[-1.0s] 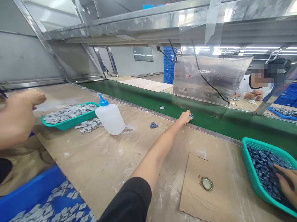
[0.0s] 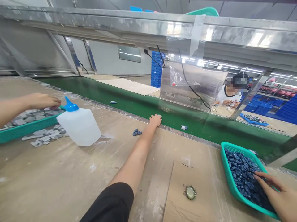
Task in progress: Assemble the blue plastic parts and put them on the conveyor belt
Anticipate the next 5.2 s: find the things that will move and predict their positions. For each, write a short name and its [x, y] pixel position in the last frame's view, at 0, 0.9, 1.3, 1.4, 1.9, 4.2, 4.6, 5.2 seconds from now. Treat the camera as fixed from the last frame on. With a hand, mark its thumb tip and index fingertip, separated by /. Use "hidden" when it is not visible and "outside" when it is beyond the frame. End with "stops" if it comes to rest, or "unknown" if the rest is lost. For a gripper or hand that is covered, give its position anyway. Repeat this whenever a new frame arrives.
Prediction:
blue and grey plastic assembly: hidden [184, 170] [185, 179] [185, 183] [189, 193] [186, 131] stops
blue and grey plastic assembly: [113, 102] [113, 102] [113, 102] [113, 102] [113, 102] hidden [162, 131] [185, 177]
small dark blue plastic piece: hidden [196, 194] [193, 193] [196, 190] [195, 187] hidden hidden hidden
small dark blue plastic piece: hidden hidden hidden hidden hidden hidden [254, 176] [194, 193]
left hand: [162, 119]/[161, 117] [188, 177]/[188, 162] [189, 189]/[188, 173] [190, 192]/[190, 176] [192, 199]/[193, 186] [152, 116]/[153, 115] [166, 130]/[168, 130] [187, 176]/[189, 162]
right hand: [258, 175]/[257, 176] [200, 195]/[194, 192] [198, 194]/[196, 192] [199, 192]/[202, 190] [197, 193]/[209, 192] unknown

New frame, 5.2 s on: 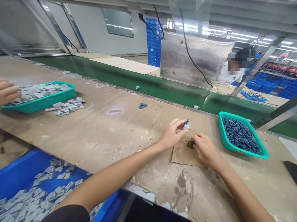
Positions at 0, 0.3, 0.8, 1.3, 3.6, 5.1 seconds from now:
blue and grey plastic assembly: [186, 125] [186, 127] [190, 138] [194, 145] [189, 106] [189, 106]
blue and grey plastic assembly: [138, 88] [138, 88] [138, 88] [138, 88] [172, 118] [187, 138]
small dark blue plastic piece: [192, 144] [193, 143] [196, 139] [200, 145] hidden hidden
small dark blue plastic piece: hidden hidden hidden hidden [234, 129] [194, 140]
left hand: [187, 131]/[189, 122] [187, 134]/[189, 125] [192, 144]/[195, 135] [196, 151]/[199, 139] [176, 113]/[177, 117] [192, 147]/[191, 138]
right hand: [197, 145]/[192, 145] [197, 143]/[195, 144] [198, 140]/[207, 133] [201, 141]/[200, 133] [236, 130]/[232, 126] [196, 141]/[205, 136]

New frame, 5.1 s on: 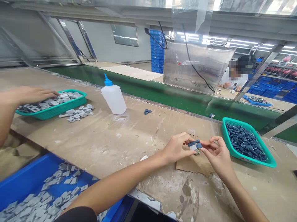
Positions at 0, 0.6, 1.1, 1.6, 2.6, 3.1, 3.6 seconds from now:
blue and grey plastic assembly: [194, 145] [208, 148] [223, 138] [213, 125] [203, 111] stops
small dark blue plastic piece: [199, 146] [206, 153] [216, 145] hidden hidden hidden hidden
left hand: [197, 153]/[196, 143] [203, 157]/[203, 149] [213, 142]/[213, 139] unknown
right hand: [201, 146]/[210, 142] [210, 149]/[201, 138] [218, 143]/[210, 130] [240, 137]/[236, 133] [249, 139]/[244, 137] [252, 142]/[247, 140] [251, 142]/[244, 140]

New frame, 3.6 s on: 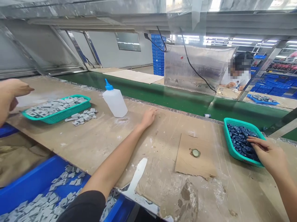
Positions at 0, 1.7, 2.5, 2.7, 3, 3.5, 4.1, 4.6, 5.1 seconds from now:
left hand: [155, 113]/[160, 108] [161, 112]/[161, 112] [162, 113]/[161, 114] [166, 114]/[165, 115] [171, 115]/[168, 117] [171, 116]/[170, 116] [169, 115]/[167, 114] [164, 117]/[163, 117] [163, 104]/[164, 102]

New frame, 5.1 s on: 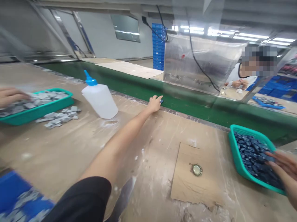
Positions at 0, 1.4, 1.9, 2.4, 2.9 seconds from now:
blue and grey plastic assembly: [161, 101] [189, 164] [192, 166] [203, 179] [204, 178]
small dark blue plastic piece: [269, 158] [200, 171] [205, 168] [211, 165] [208, 165]
left hand: [161, 104]/[162, 102] [193, 152]/[195, 141] [195, 158]/[195, 147] [202, 170]/[201, 163] [203, 172]/[202, 164]
right hand: [270, 163]/[270, 155] [206, 173]/[202, 176] [203, 176]/[197, 180] [214, 169]/[231, 166] [210, 171]/[226, 172]

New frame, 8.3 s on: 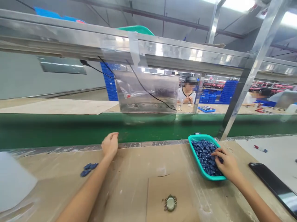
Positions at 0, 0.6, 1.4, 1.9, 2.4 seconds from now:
blue and grey plastic assembly: hidden hidden [155, 190] [161, 197] [170, 208]
small dark blue plastic piece: hidden hidden [187, 176] [181, 176] [186, 186]
right hand: [217, 156]/[212, 156] [220, 158]/[215, 156] [187, 179]/[182, 180] [179, 181]/[179, 174] [184, 187]/[183, 187]

